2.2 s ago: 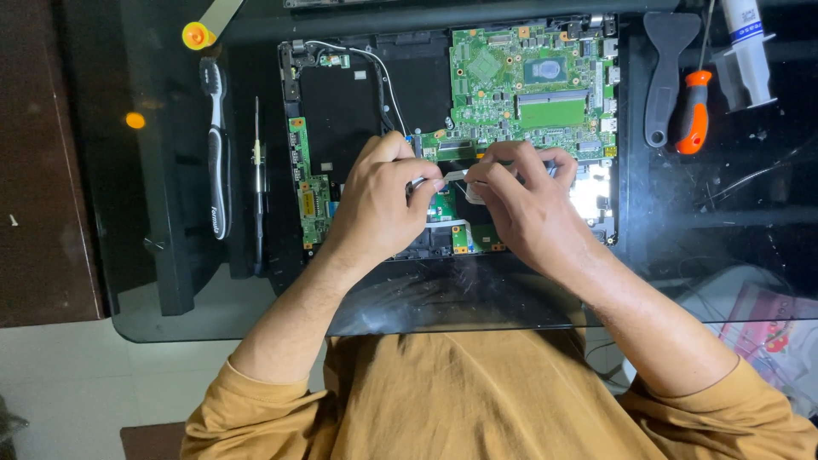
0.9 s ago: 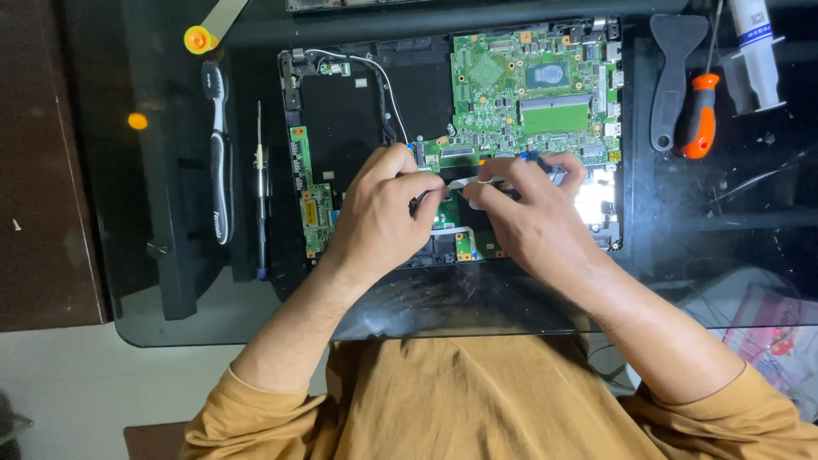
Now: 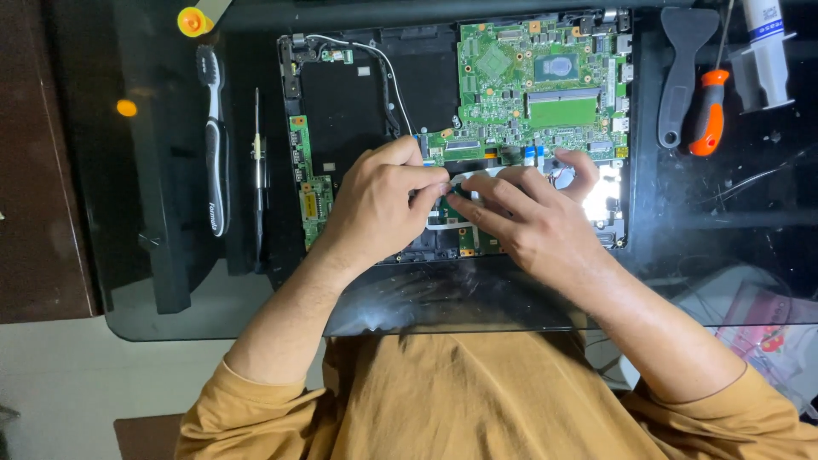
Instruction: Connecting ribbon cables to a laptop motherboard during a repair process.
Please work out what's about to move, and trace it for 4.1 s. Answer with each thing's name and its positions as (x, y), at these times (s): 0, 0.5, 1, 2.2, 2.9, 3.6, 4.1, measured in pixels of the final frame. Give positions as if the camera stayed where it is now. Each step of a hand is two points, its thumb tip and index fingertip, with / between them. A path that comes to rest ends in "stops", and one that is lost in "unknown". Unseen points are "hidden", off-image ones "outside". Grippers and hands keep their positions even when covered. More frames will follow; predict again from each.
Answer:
wide black flat cable with white label: (492, 172) (501, 162) (501, 159) (493, 185) (497, 199) (494, 187) (498, 185)
left hand: (439, 181)/(456, 179) (438, 184)/(450, 181) (446, 178)/(448, 170) (447, 167)/(444, 168) (446, 166)/(444, 168) (444, 172)/(449, 172) (436, 186)/(459, 166)
right hand: (491, 196)/(463, 199) (491, 201)/(462, 196) (497, 199)/(451, 189) (476, 188)/(449, 192) (491, 203)/(448, 197) (482, 201)/(468, 195) (492, 194)/(477, 192)

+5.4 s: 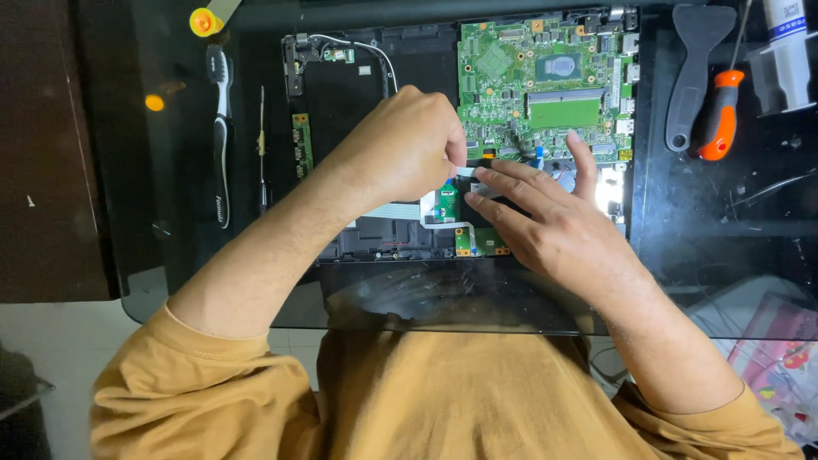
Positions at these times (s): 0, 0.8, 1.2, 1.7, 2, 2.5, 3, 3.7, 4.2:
thin white ribbon cable with blue ends: (469, 171) (477, 173) (479, 174) (481, 172) (481, 169) (485, 171) (477, 171) (483, 161) (488, 157)
wide black flat cable with white label: (489, 190) (492, 190) (497, 179) (497, 180) (500, 179) (512, 173) (502, 179) (487, 179) (472, 178)
left hand: (451, 161)/(460, 175) (451, 172)/(459, 177) (449, 175)/(458, 186) (453, 169)/(457, 178) (449, 162)/(460, 176) (454, 174)/(456, 192) (437, 165)/(441, 184) (442, 172)/(442, 179) (438, 168)/(443, 176)
right hand: (495, 214)/(471, 196) (492, 211)/(471, 192) (486, 211)/(467, 195) (480, 210)/(467, 193) (478, 231)/(470, 193) (465, 249)/(464, 203) (450, 259)/(459, 206) (445, 278)/(460, 205) (435, 271)/(448, 193)

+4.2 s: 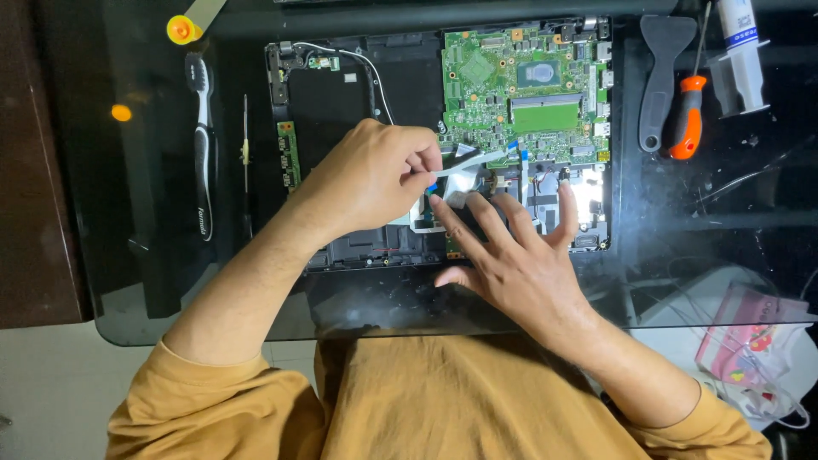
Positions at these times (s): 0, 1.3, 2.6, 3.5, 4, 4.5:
thin white ribbon cable with blue ends: (476, 160) (478, 183) (481, 190) stops
wide black flat cable with white label: (460, 181) (458, 198) stops
left hand: (427, 172)/(432, 180) (433, 173)/(441, 186) (441, 186)/(446, 187) (408, 180)/(437, 192) (414, 190)/(439, 190) (417, 187)/(437, 195)

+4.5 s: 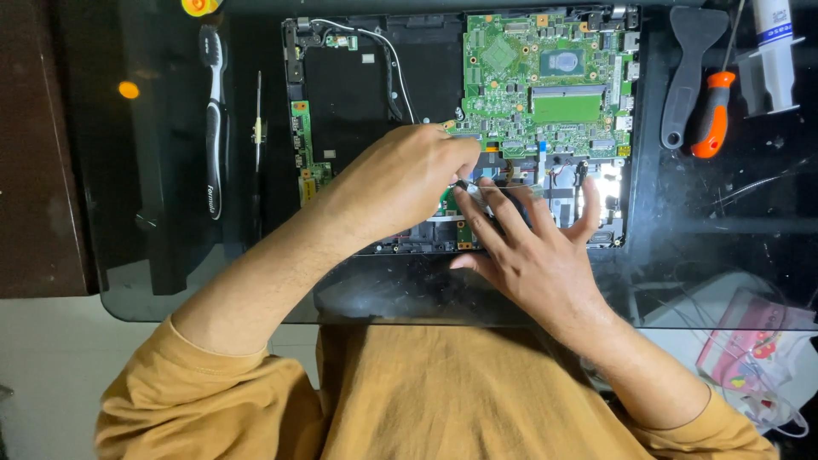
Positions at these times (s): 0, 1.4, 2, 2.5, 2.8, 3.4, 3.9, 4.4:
thin white ribbon cable with blue ends: (498, 185) (498, 183) (496, 174) (495, 148) (487, 115) (499, 179) stops
wide black flat cable with white label: (470, 189) (474, 193) (475, 192) (481, 193) (488, 194) (472, 189) stops
left hand: (430, 174)/(451, 184) (431, 170)/(457, 177) (453, 169)/(449, 185) (446, 145)/(453, 163) (435, 133)/(438, 138) (450, 167)/(451, 177) (432, 163)/(453, 177) (432, 166)/(446, 176)

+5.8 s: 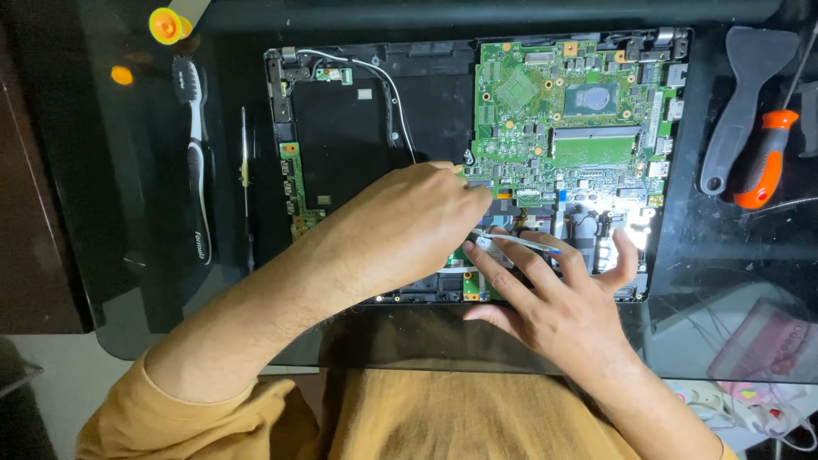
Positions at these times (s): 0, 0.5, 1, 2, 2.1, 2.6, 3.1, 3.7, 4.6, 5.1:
left hand: (447, 226)/(458, 226) (443, 220)/(452, 230) (437, 236)/(487, 209) (427, 228)/(464, 221) (425, 228)/(469, 213) (432, 231)/(469, 211) (432, 228)/(471, 207) stops

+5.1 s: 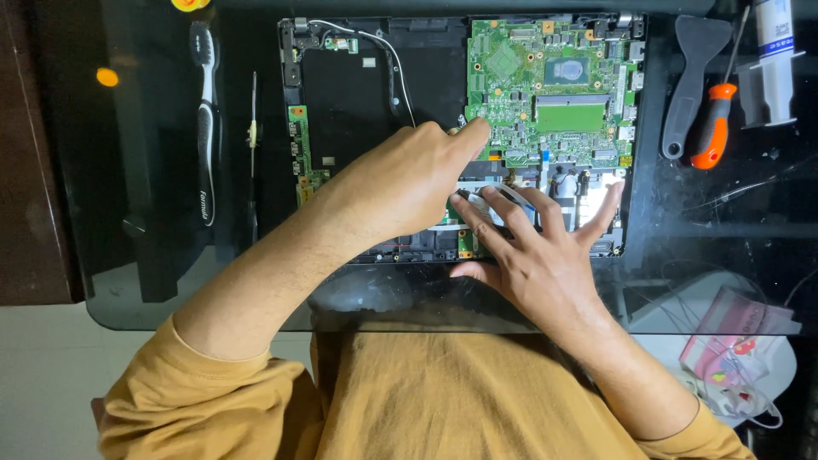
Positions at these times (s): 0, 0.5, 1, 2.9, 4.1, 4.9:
thin white ribbon cable with blue ends: (498, 185) (498, 184) (497, 183) hidden (497, 214) (518, 197)
wide black flat cable with white label: (476, 201) (475, 200) (480, 203) hidden (503, 179) (509, 168)
left hand: (432, 185)/(467, 159) (434, 186)/(469, 156) (443, 185)/(460, 171) (517, 185)/(543, 167) (483, 211)/(495, 207) (505, 197)/(505, 197)
right hand: (444, 268)/(454, 199) (443, 269)/(455, 199) (442, 272)/(457, 192) outside (515, 188)/(521, 188) (515, 162)/(520, 153)

